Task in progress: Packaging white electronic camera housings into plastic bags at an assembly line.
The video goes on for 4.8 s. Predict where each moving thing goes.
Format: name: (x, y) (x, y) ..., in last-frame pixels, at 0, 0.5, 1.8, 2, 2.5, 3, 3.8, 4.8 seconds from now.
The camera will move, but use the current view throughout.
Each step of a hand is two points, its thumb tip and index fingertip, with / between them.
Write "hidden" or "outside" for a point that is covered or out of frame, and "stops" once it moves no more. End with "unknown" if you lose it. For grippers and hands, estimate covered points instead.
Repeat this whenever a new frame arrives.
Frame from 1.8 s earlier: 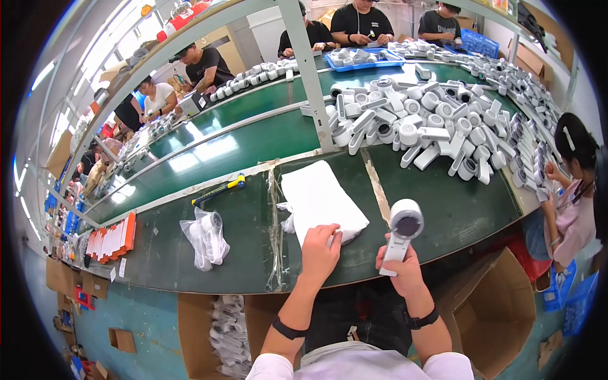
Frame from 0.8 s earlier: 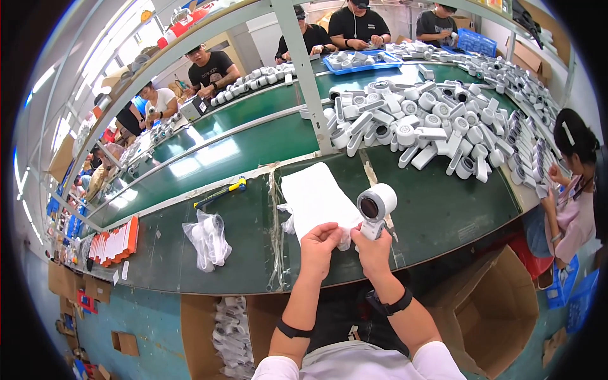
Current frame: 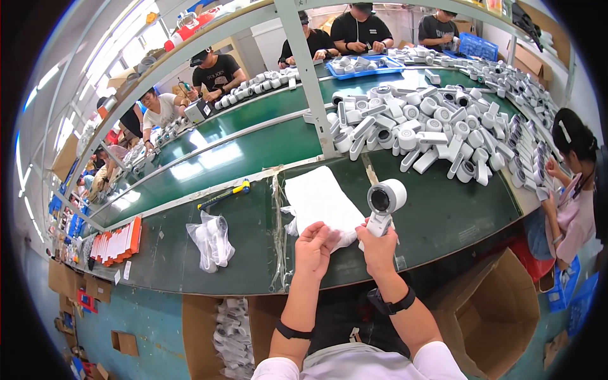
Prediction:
white handheld device housing: (382, 213) (381, 214) (354, 231) (356, 228) (347, 226) (358, 220) (302, 229) (193, 247)
translucent plastic bag: (325, 213) (329, 212) (348, 222) (351, 218) (340, 219) (358, 223) (304, 230) (193, 248)
left hand: (323, 227)/(321, 222) (328, 222)/(329, 218) (360, 239)/(357, 233) (356, 239)/(353, 236) (353, 239)/(351, 236) (346, 261)/(348, 253) (306, 241)/(310, 231) (197, 254)/(191, 257)
right hand: (357, 227)/(364, 220) (364, 229)/(368, 223) (361, 239)/(370, 216) (360, 234)/(369, 211) (353, 239)/(370, 208) (368, 217)/(359, 209) (349, 245)/(349, 240) (347, 257)/(348, 254)

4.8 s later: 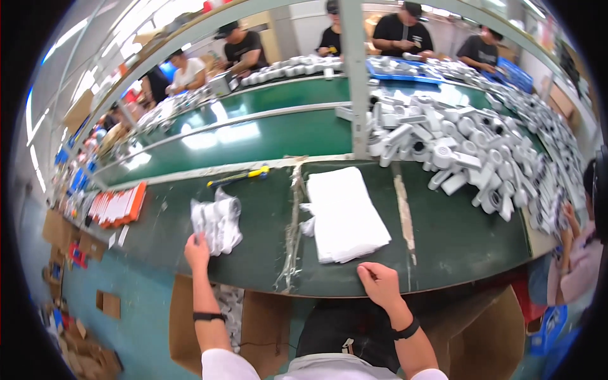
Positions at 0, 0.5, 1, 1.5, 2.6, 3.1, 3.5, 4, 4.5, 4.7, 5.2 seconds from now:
white handheld device housing: (456, 159) (456, 159) (455, 161) (454, 204) (386, 275) (391, 276) (383, 276) (384, 272) (376, 257) (376, 253) (387, 242)
translucent plastic bag: hidden hidden hidden (351, 212) (352, 210) (353, 213) (352, 213) (354, 215) (357, 217) (359, 220) (385, 240)
left hand: (203, 231)/(195, 233) (282, 257)/(279, 251) (280, 258)/(278, 254) (330, 257)/(327, 248) (353, 246)/(348, 237) (349, 224)/(350, 221) (355, 225)/(351, 220) (368, 231)/(366, 229) (363, 246)/(365, 240) (368, 248)/(370, 239) (378, 280)/(382, 274)
right hand: (364, 267)/(365, 264) (447, 207)/(454, 199) (467, 171)/(465, 155) (440, 216)/(444, 213) (380, 286)/(384, 272) (384, 286)/(387, 271) (378, 289)/(382, 270) (382, 287)/(399, 251) (372, 267)/(378, 243) (374, 261)/(383, 243) (388, 244)/(397, 226)

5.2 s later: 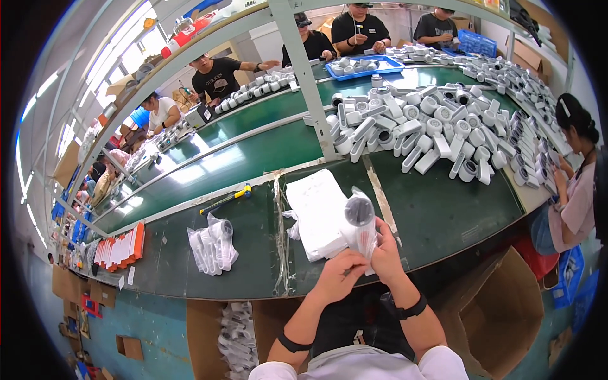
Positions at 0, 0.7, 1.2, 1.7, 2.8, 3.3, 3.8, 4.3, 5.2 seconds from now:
white handheld device housing: (362, 231) (330, 234) (198, 253) (193, 254) stops
white handheld device housing: (484, 165) (484, 165) (484, 165) (484, 165) (485, 165) (493, 180) (416, 240) (385, 250) (386, 230)
translucent plastic bag: (359, 229) (332, 235) (201, 253) (193, 254) stops
left hand: (363, 268)/(365, 262) (339, 253)/(340, 240) (210, 270)/(199, 265) (199, 267)/(190, 268) (287, 259)/(288, 259) (293, 255)/(292, 252) (337, 242)/(333, 238) (325, 230)/(327, 224) (344, 234)/(343, 232)
right hand: (364, 233)/(371, 214) (359, 236)/(358, 229) (351, 263)/(351, 260) (352, 264)/(354, 263) (479, 172)/(492, 172) (496, 203)/(485, 196) (411, 265)/(405, 252) (382, 270)/(380, 263) (369, 259)/(374, 252)

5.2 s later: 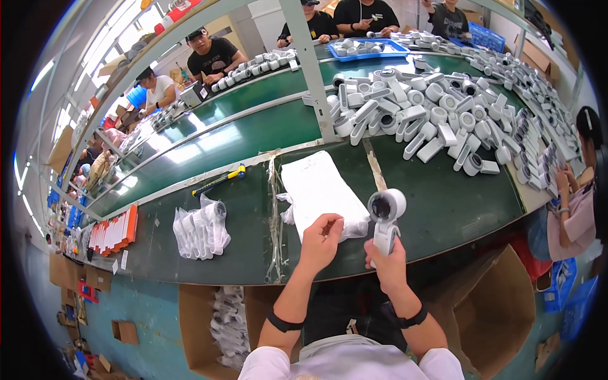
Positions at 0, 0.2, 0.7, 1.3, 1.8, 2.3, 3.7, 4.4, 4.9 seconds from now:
white handheld device housing: (386, 220) (385, 213) (388, 215) (367, 254) (364, 229) (360, 222) (167, 248) (168, 237) (167, 236)
translucent plastic bag: (326, 201) (329, 205) (331, 205) (330, 205) (356, 218) (359, 227) (169, 247) (172, 237) (171, 236)
left hand: (341, 222)/(341, 219) (345, 225)/(346, 224) (342, 219)/(345, 219) (350, 225)/(354, 224) (370, 248)/(371, 242) (349, 244)/(348, 227) (179, 260)/(171, 261) (225, 233)/(199, 223) (218, 242)/(198, 235)
right hand: (366, 249)/(372, 242) (360, 232)/(369, 226) (372, 238)/(380, 231) (381, 267)/(374, 233) (366, 245)/(376, 220) (360, 239)/(362, 223) (345, 260)/(346, 258) stops

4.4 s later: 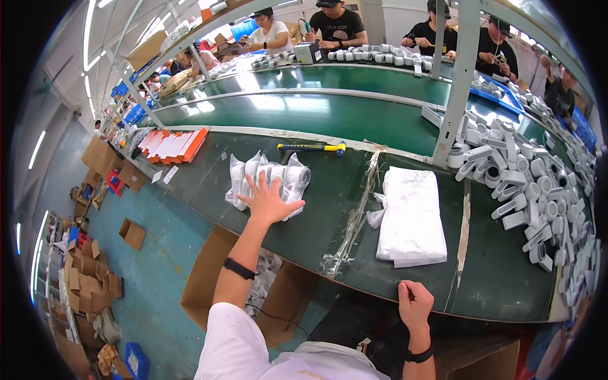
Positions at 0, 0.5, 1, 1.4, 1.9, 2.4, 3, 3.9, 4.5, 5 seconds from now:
left hand: (295, 201)/(272, 178) (283, 205)/(263, 188) (279, 205)/(257, 193) (276, 205)/(257, 193) (273, 207)/(256, 192) (274, 207)/(258, 186) (276, 204)/(261, 188) (277, 203)/(263, 190) stops

